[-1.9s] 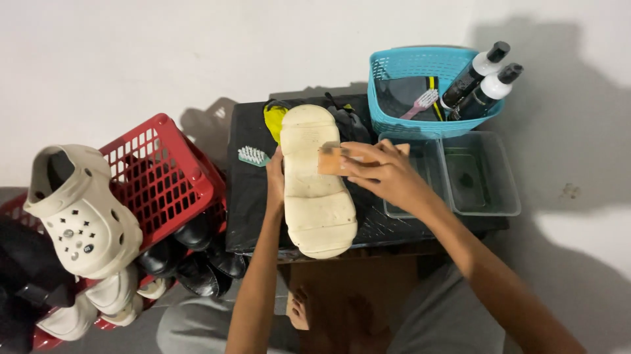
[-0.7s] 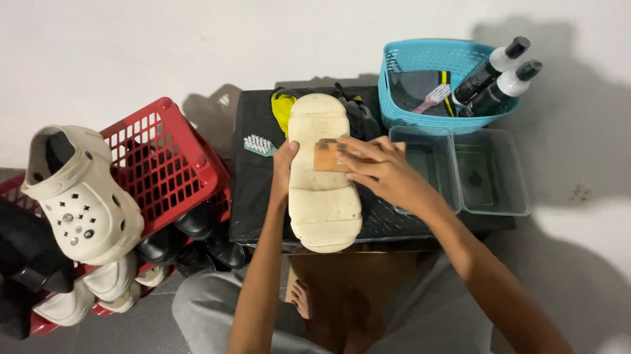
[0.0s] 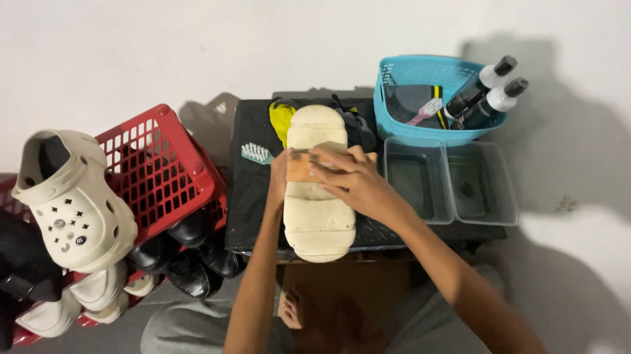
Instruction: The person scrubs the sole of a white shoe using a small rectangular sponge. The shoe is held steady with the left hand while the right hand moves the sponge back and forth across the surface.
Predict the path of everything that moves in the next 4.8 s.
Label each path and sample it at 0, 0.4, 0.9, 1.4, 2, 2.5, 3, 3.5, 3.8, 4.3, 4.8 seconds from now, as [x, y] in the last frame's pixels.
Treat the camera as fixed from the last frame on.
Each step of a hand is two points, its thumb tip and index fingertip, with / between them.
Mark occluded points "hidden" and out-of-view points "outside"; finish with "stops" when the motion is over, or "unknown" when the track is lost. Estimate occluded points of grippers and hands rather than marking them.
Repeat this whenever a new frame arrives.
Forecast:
orange-brown rectangular scrubber: [306, 167] [331, 164] [332, 161] [321, 169] [318, 170] [334, 166] [343, 163] [329, 168] [323, 164] stops
left hand: [287, 149]/[299, 156] [289, 146]/[301, 150] [285, 142]/[297, 141] [287, 146]/[297, 137] [283, 147]/[290, 130] [286, 148]/[300, 135] [290, 145]/[296, 130] [292, 146]/[306, 143] [283, 141]/[295, 138] [280, 153]/[277, 129] [308, 164]/[300, 153]
right hand: [319, 180]/[310, 168] [333, 185]/[334, 171] [344, 184]/[335, 164] [333, 186]/[323, 168] [330, 189]/[322, 171] [348, 186]/[344, 177] [354, 179]/[347, 173] [345, 188]/[332, 175] [339, 188]/[325, 172] stops

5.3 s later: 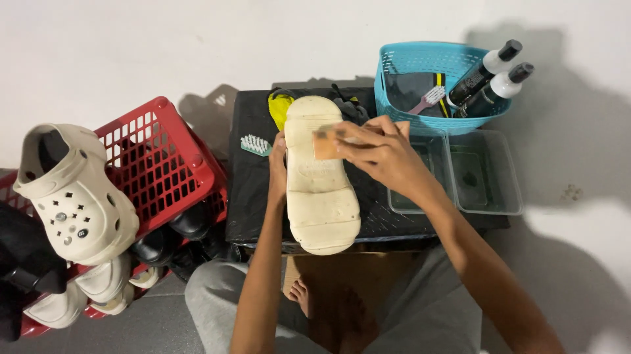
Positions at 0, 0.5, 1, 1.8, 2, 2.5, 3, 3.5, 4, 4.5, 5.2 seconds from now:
orange-brown rectangular scrubber: [333, 145] [324, 167] [324, 162] [332, 167] [333, 162] [328, 160] [331, 158] [324, 163] [321, 166] [322, 167] [328, 160]
left hand: [282, 139]/[296, 124] [288, 144]/[290, 125] [296, 149]/[291, 125] [303, 153]/[301, 132] [301, 152]/[298, 131] [300, 152]/[297, 130] [300, 153]/[295, 131] [301, 152]/[298, 129] [300, 153]/[298, 131] [299, 151]/[297, 130] [289, 142]/[293, 125]
right hand: [349, 162]/[334, 150] [340, 184]/[326, 173] [340, 178]/[323, 168] [339, 181]/[326, 176] [340, 173]/[331, 165] [330, 178]/[329, 158] [332, 176]/[335, 155] [327, 177]/[325, 166] [326, 179]/[323, 168] [327, 182]/[325, 169] [331, 175]/[331, 153]

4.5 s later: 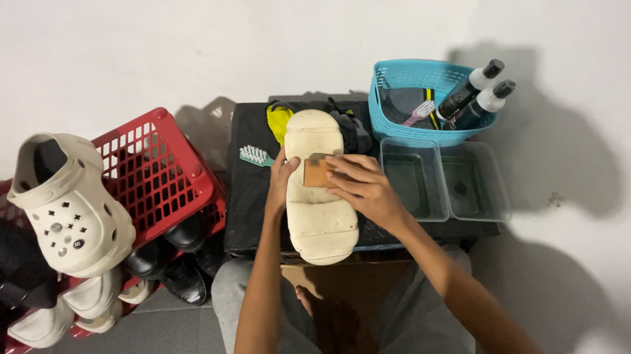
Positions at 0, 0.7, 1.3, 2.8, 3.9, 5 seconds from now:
right hand: [326, 187]/[325, 175] [329, 181]/[330, 160] [325, 179]/[326, 156] [315, 188]/[333, 181] [314, 183]/[341, 184] [335, 166]/[331, 164]

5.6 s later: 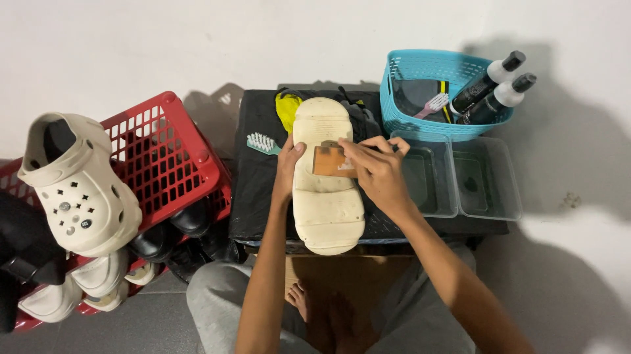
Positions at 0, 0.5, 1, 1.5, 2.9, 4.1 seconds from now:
left hand: [299, 141]/[300, 123] [298, 140]/[299, 122] [297, 140]/[298, 123] [296, 139]/[297, 122] [299, 141]/[300, 126] [306, 144]/[312, 135]
right hand: [354, 149]/[337, 138] [345, 146]/[341, 129] [344, 143]/[341, 141] [348, 143]/[344, 144] [340, 176]/[332, 160] [349, 184]/[334, 174]

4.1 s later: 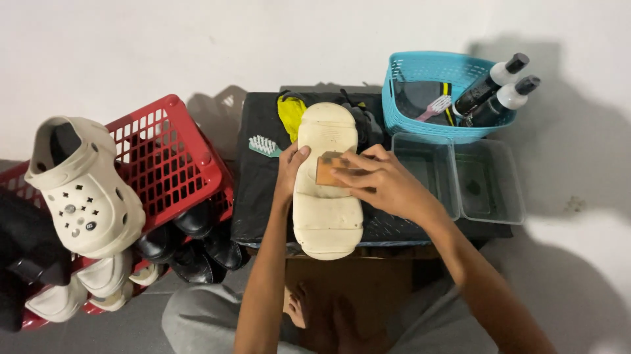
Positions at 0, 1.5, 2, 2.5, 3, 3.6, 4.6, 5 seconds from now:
orange-brown rectangular scrubber: [334, 171] [335, 169] [329, 160] [348, 164] [335, 149] [319, 171] [346, 160] [351, 161]
left hand: [307, 146]/[313, 138] [299, 145]/[305, 136] [294, 146]/[305, 139] [293, 138]/[314, 138] [291, 138]/[307, 137] [308, 167]/[293, 144] [285, 139]/[306, 138] [288, 138]/[312, 142]
right hand: [350, 186]/[334, 177] [350, 178]/[338, 169] [344, 178]/[326, 169] [365, 175]/[342, 172] [345, 163]/[330, 155] [329, 181]/[312, 175] [361, 174]/[346, 162] [366, 177]/[351, 162]

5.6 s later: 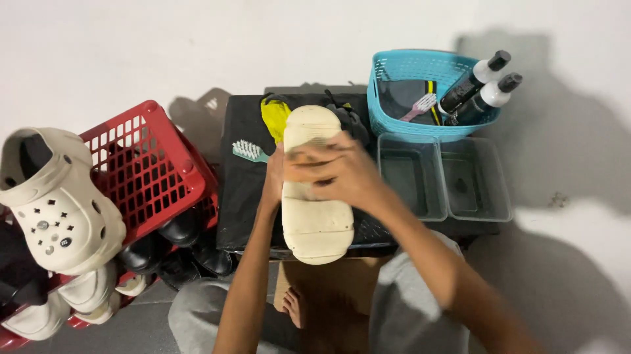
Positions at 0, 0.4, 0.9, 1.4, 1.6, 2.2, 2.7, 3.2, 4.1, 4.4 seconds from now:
orange-brown rectangular scrubber: [303, 165] [350, 159] [332, 171] [321, 168] [316, 182] [319, 183] [328, 171] [329, 175] [323, 162] [319, 170]
left hand: [276, 133]/[299, 144] [273, 137]/[298, 139] [290, 148]/[293, 128] [293, 154]/[291, 128] [292, 153]/[289, 128] [294, 152]/[293, 128] stops
right hand: [310, 189]/[293, 174] [360, 174]/[348, 163] [347, 188]/[328, 177] [339, 189]/[322, 172] [336, 195]/[318, 179] [338, 197]/[321, 177] [350, 188]/[328, 170] [351, 191]/[330, 176] [339, 185]/[323, 165] [336, 190]/[318, 173]

